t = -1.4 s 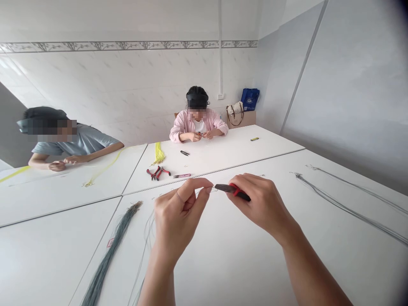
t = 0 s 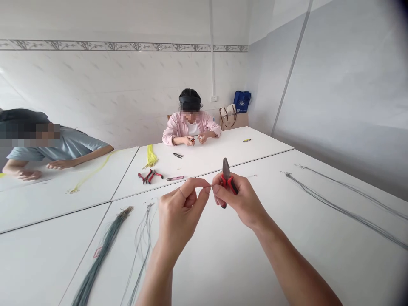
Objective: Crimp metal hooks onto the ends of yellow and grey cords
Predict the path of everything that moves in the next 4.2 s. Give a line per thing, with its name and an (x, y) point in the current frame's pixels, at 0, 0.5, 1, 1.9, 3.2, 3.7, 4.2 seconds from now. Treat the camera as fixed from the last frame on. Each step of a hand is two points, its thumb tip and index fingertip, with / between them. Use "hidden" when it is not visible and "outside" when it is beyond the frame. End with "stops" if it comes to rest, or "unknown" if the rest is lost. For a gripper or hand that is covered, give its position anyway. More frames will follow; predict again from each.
red and black pliers: (227, 178) (262, 158) (263, 167) (257, 174) (251, 179) (252, 181) (254, 186)
thin grey cord: (158, 218) (172, 189) (188, 192) (197, 195) (198, 193) (201, 195) (204, 196)
left hand: (202, 187)/(207, 191) (165, 179)/(176, 197) (172, 193)/(174, 196) (174, 197)/(177, 196) (190, 203)/(193, 200) (196, 216)/(196, 211) (146, 284)/(157, 273)
right hand: (211, 186)/(216, 193) (249, 157)/(252, 163) (258, 169)/(260, 173) (254, 176)/(257, 173) (248, 183)/(250, 178) (250, 186)/(252, 180) (254, 190)/(255, 186)

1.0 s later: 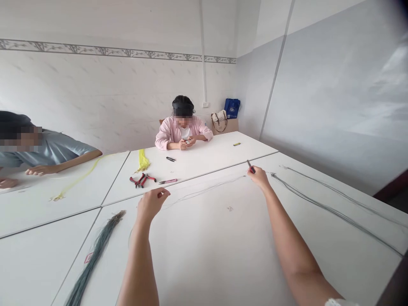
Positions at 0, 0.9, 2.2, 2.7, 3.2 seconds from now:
red and black pliers: (251, 168) (247, 175) (241, 180) (242, 182) (244, 186)
thin grey cord: (182, 193) (191, 196) (191, 195) (194, 196) (197, 197)
left hand: (167, 195)/(168, 198) (168, 200)/(171, 198) (184, 205)/(187, 202) (190, 217)/(190, 212) (141, 284)/(152, 274)
right hand: (247, 170)/(249, 173) (243, 178)/(247, 174) (239, 184)/(240, 179) (240, 186)/(242, 181) (244, 190)/(245, 187)

